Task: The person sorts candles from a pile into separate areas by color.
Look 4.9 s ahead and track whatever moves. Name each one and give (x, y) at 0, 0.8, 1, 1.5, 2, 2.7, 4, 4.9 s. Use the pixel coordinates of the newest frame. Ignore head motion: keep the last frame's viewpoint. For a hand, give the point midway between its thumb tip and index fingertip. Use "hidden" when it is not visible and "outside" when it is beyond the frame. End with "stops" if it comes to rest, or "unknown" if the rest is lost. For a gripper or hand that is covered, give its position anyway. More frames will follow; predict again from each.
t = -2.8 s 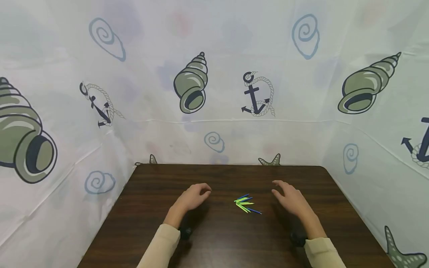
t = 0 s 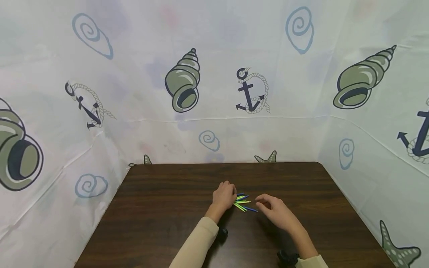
blue candle: (240, 195) (231, 192) (229, 191) (225, 189) (221, 188) (218, 187) hidden (217, 188)
left hand: (229, 195) (224, 192) (222, 191) (217, 190) (212, 188) (211, 188) (224, 194) (226, 200)
right hand: (250, 203) (246, 202) (245, 202) (243, 203) (242, 204) (237, 199) (232, 198) (232, 199)

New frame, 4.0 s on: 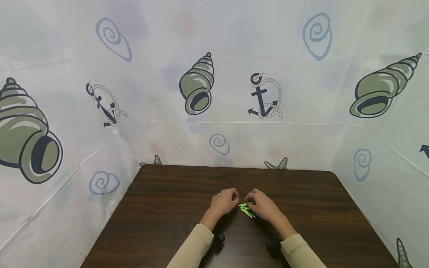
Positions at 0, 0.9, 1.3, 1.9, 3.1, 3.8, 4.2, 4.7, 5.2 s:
green candle: (244, 204) (245, 203) (246, 203) (248, 202) (249, 192) stops
right hand: (240, 203) (241, 204) (241, 205) (243, 203) (246, 193) stops

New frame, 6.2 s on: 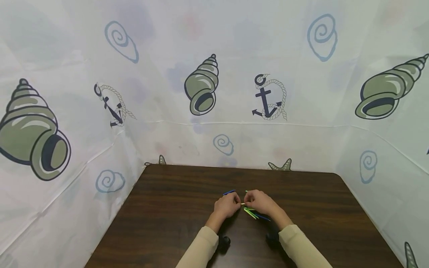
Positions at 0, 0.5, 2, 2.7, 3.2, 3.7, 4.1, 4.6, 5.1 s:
yellow candle: (244, 204) (245, 204) (271, 199) (277, 200) stops
left hand: (234, 203) (234, 204) (246, 203) (247, 204) (247, 203) (246, 204) (245, 202) (245, 202) (244, 199)
right hand: (240, 204) (241, 205) (267, 200) (273, 201) (273, 201) (274, 202) (274, 198) stops

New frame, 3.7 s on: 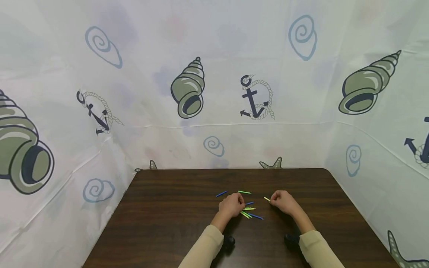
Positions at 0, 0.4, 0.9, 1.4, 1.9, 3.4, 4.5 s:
blue candle: (248, 203) (247, 203) (247, 203) (246, 201) (236, 194) (221, 193) (222, 194)
left hand: (238, 204) (237, 203) (237, 203) (236, 200) (229, 191) (212, 190) (221, 193)
right hand: (265, 201) (265, 197) (264, 196) (265, 196) (265, 196) (266, 196) (257, 197)

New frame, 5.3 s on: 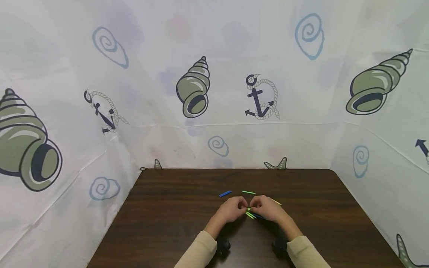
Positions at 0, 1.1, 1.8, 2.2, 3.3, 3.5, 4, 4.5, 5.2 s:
green candle: (248, 208) (248, 208) (249, 206) (248, 204) (246, 201) (246, 202) (246, 195) (248, 189) (251, 189)
yellow candle: hidden hidden (251, 209) (251, 209) (251, 209) (252, 208) (257, 209) stops
left hand: (242, 208) (241, 207) (240, 206) (239, 204) (238, 201) (237, 201) (237, 195) (239, 189) (243, 188)
right hand: (245, 209) (245, 208) (245, 205) (247, 205) (249, 209) (250, 210) (255, 211) stops

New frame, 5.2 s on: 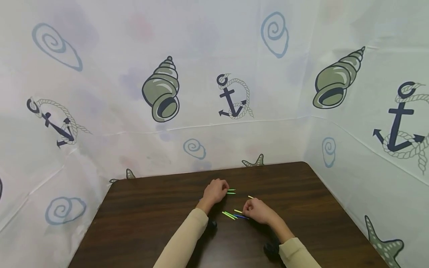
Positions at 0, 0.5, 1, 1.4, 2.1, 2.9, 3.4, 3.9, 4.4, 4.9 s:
yellow candle: (240, 211) (239, 211) (239, 211) (240, 211) (242, 214) (255, 200) (259, 199) (257, 196) stops
blue candle: (243, 217) (243, 217) (243, 217) (243, 217) (243, 217) (243, 218) (242, 216) (241, 213) (237, 210) (235, 209)
left hand: (222, 189) (223, 190) (225, 196) (230, 207) (232, 212) (234, 213) (233, 214) (233, 213) (229, 210) (227, 208)
right hand: (238, 213) (237, 213) (236, 212) (237, 213) (237, 214) (252, 202) (257, 201) (255, 199) stops

